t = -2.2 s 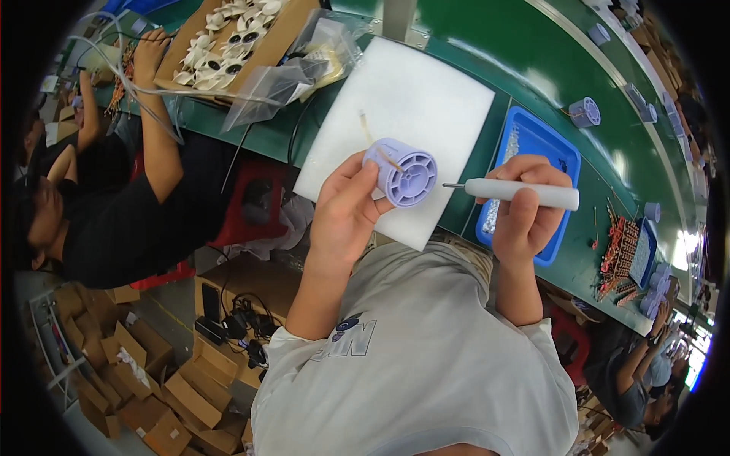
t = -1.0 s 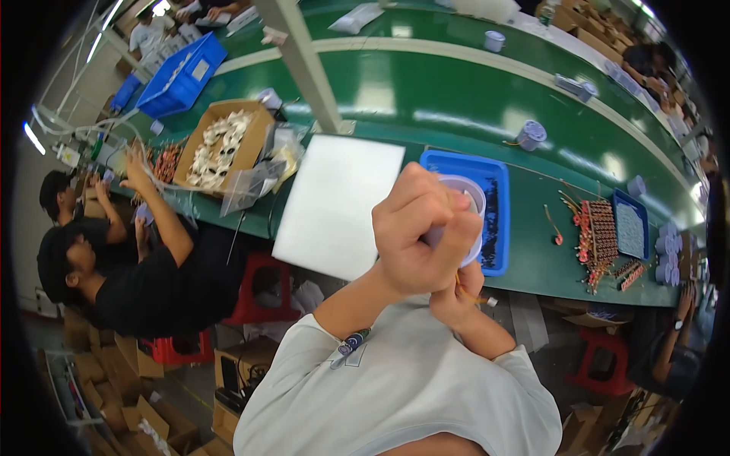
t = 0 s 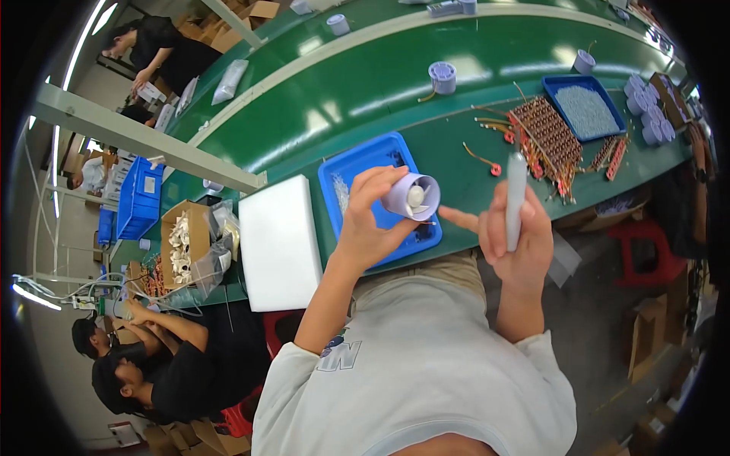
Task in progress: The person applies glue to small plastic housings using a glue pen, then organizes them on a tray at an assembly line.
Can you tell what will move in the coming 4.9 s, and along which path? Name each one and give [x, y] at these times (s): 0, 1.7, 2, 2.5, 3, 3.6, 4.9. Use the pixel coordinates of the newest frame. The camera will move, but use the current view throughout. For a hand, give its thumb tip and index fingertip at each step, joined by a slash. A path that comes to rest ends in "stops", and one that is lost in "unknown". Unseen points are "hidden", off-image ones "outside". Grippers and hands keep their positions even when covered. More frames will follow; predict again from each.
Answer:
white glue pen: [516, 199] [355, 199] [363, 187] [358, 176] [357, 175] [359, 189] [411, 189]
lavender plastic fan housing: [412, 196] [281, 148] stops
left hand: [422, 214]/[390, 178] [317, 205]/[310, 202] [305, 280]/[297, 279] [310, 312]/[308, 310] [295, 304]/[293, 304] [286, 298]/[283, 301] [305, 288]/[302, 294]
right hand: [528, 198]/[494, 199] [339, 181]/[346, 201] [345, 169]/[356, 186] [339, 166]/[356, 177] [339, 164]/[354, 178] [341, 183]/[355, 192] [407, 184]/[408, 183]

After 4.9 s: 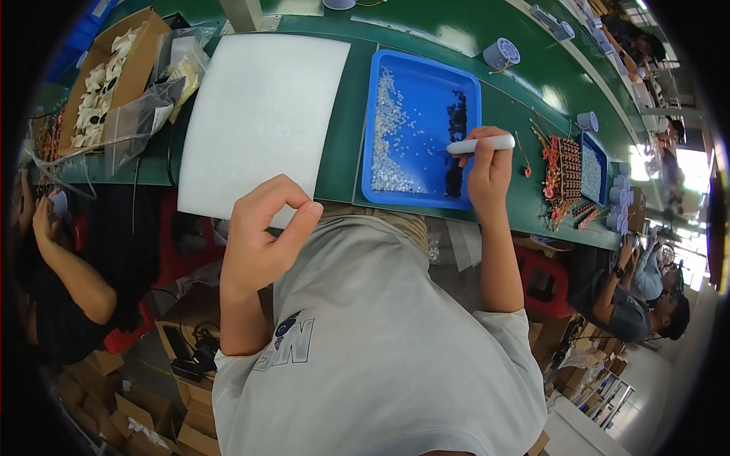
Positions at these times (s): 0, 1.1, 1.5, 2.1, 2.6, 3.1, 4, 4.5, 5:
white glue pen: [479, 145] [474, 144] [478, 145] [476, 144] [493, 156] [488, 148] [416, 139] [401, 153] [456, 219]
lavender plastic fan housing: [339, 3] [339, 3] [339, 3] [339, 3] [447, 11] [440, 9] [174, 181] [217, 197] [338, 203]
right hand: [482, 139]/[476, 136] [474, 139]/[472, 135] [479, 139]/[475, 136] [475, 137]/[474, 136] [490, 144]/[491, 148] [485, 140]/[485, 141] [419, 130]/[418, 122] [430, 151]/[410, 130] [479, 237]/[469, 194]

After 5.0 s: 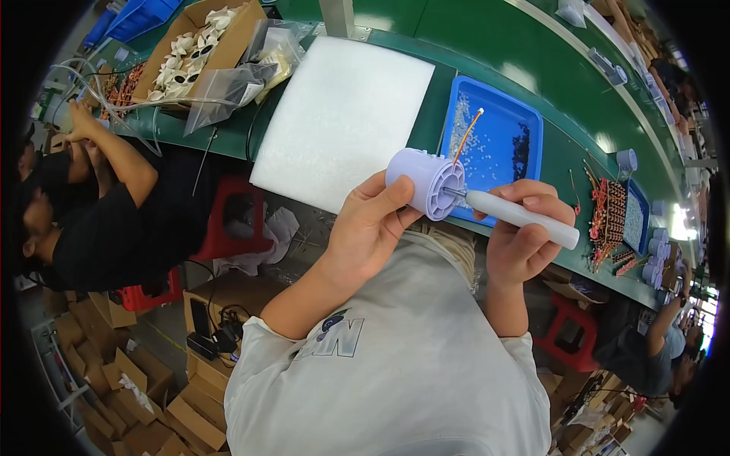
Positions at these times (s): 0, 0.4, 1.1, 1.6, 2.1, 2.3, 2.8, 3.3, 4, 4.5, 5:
white glue pen: [520, 218] [507, 219] [502, 261] [497, 289] [515, 215] [602, 244] [626, 231] [586, 251] [528, 207] [524, 198] [526, 202]
lavender plastic fan housing: [425, 182] [442, 183] [601, 412] [639, 420] [643, 223] [627, 223] [627, 231] [542, 59] stops
left hand: [402, 176]/[422, 164] [402, 176]/[418, 163] [520, 351]/[498, 339] [556, 256]/[526, 268] [528, 183]/[511, 119] [523, 188]/[540, 133] [539, 209]/[569, 191] [477, 58]/[499, 32] outside [390, 1]/outside outside
right hand: [539, 233]/[532, 198] [510, 231]/[517, 201] [464, 269]/[452, 284] [501, 263]/[481, 286] [522, 222]/[506, 219] [601, 243]/[590, 222] [624, 252]/[614, 232] [594, 251]/[578, 240] [530, 214]/[536, 202] [517, 189]/[522, 195] [518, 191]/[522, 198]

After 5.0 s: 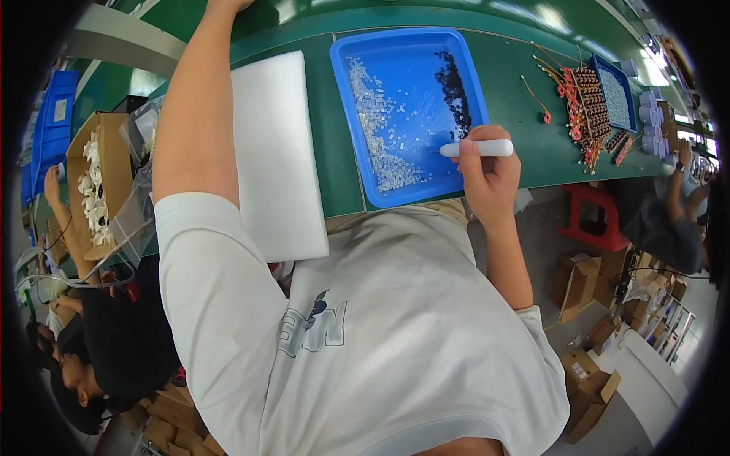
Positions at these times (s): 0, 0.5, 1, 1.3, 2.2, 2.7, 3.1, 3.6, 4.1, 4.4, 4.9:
white glue pen: [476, 149] [500, 143] [496, 122] [486, 119] [348, 167] [421, 235] [426, 226] [379, 262] [392, 245] [398, 237] [406, 225]
lavender plastic fan housing: hidden hidden hidden hidden [176, 182] [313, 166] [321, 170] [259, 210] [401, 285] [432, 354] [373, 211]
left hand: outside outside outside outside [162, 243]/[129, 222] [257, 205]/[282, 164] [271, 205]/[297, 168] [220, 334]/[225, 271] [395, 342]/[392, 329] [428, 431]/[414, 405] [372, 251]/[338, 200]
right hand: [461, 141]/[469, 147] [483, 133]/[489, 132] [487, 113]/[493, 111] [476, 112]/[482, 110] [335, 166]/[336, 159] [400, 233]/[416, 196] [398, 233]/[412, 194] [364, 275]/[378, 256] [405, 298]/[382, 284] [432, 327]/[402, 336] [407, 235]/[391, 233]

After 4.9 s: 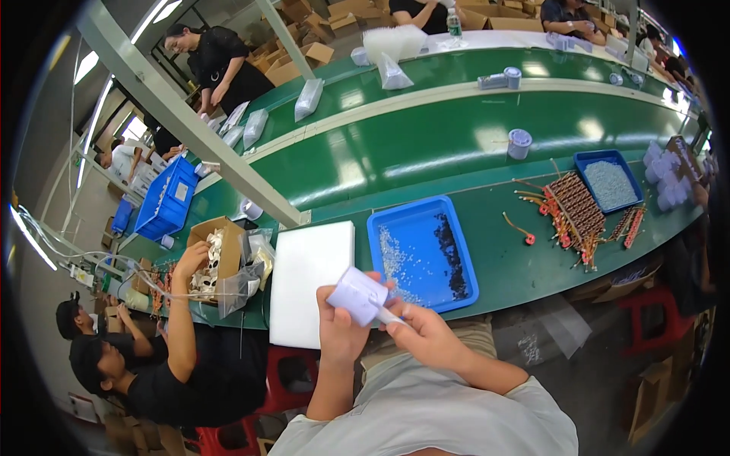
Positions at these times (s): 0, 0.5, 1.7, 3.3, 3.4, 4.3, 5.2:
white glue pen: [391, 319] [455, 259] [484, 291] [644, 239] [642, 236] [476, 261] [439, 259]
lavender plastic fan housing: [359, 296] [398, 286] [379, 151] [392, 167] stops
lavender plastic fan housing: [250, 209] [250, 209] [250, 209] [250, 209] [250, 209] [329, 220] [298, 325]
left hand: [348, 307]/[340, 285] [401, 293]/[386, 268] [423, 172]/[419, 150] [445, 315]/[447, 299] [432, 297]/[433, 282] [330, 239]/[310, 209] [263, 331]/[282, 306]
right hand: [389, 324]/[382, 324] [455, 265]/[438, 254] [479, 300]/[475, 293] [636, 227]/[638, 244] [634, 227]/[636, 244] [473, 270]/[483, 261] [453, 252]/[445, 247]

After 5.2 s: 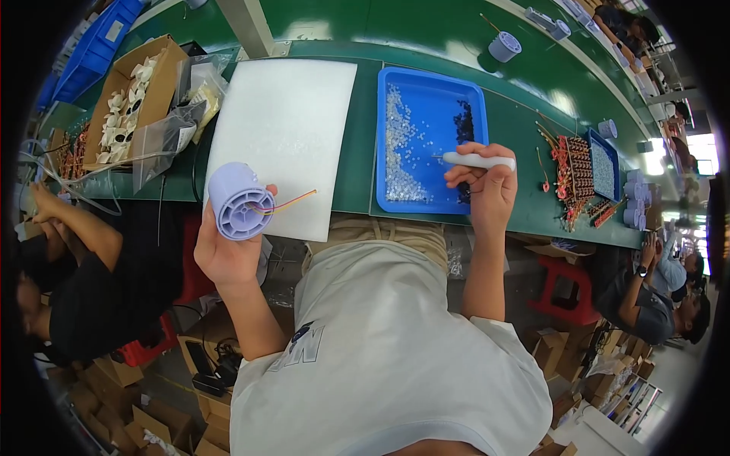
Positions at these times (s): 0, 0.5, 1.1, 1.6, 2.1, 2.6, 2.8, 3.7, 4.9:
white glue pen: [477, 161] [469, 163] [470, 164] [472, 192] [465, 186] [469, 183] [443, 173] [428, 180] [399, 183]
lavender plastic fan housing: [241, 201] [232, 208] [236, 205] [231, 215] [234, 224] [238, 219] [245, 217] [305, 172] [318, 148]
left hand: [199, 218]/[228, 174] [191, 222]/[222, 178] [195, 216]/[223, 179] [191, 226]/[220, 187] [197, 232]/[223, 196] [201, 228]/[226, 191] [209, 230]/[228, 192] [272, 176]/[290, 152] [310, 162]/[308, 149]
right hand: [501, 162]/[487, 150] [463, 159]/[468, 151] [464, 158]/[470, 154] [470, 182]/[475, 180] [457, 177]/[465, 177] [466, 171]/[470, 169] [441, 162]/[447, 159] [440, 183]/[446, 154] [397, 195]/[405, 169]

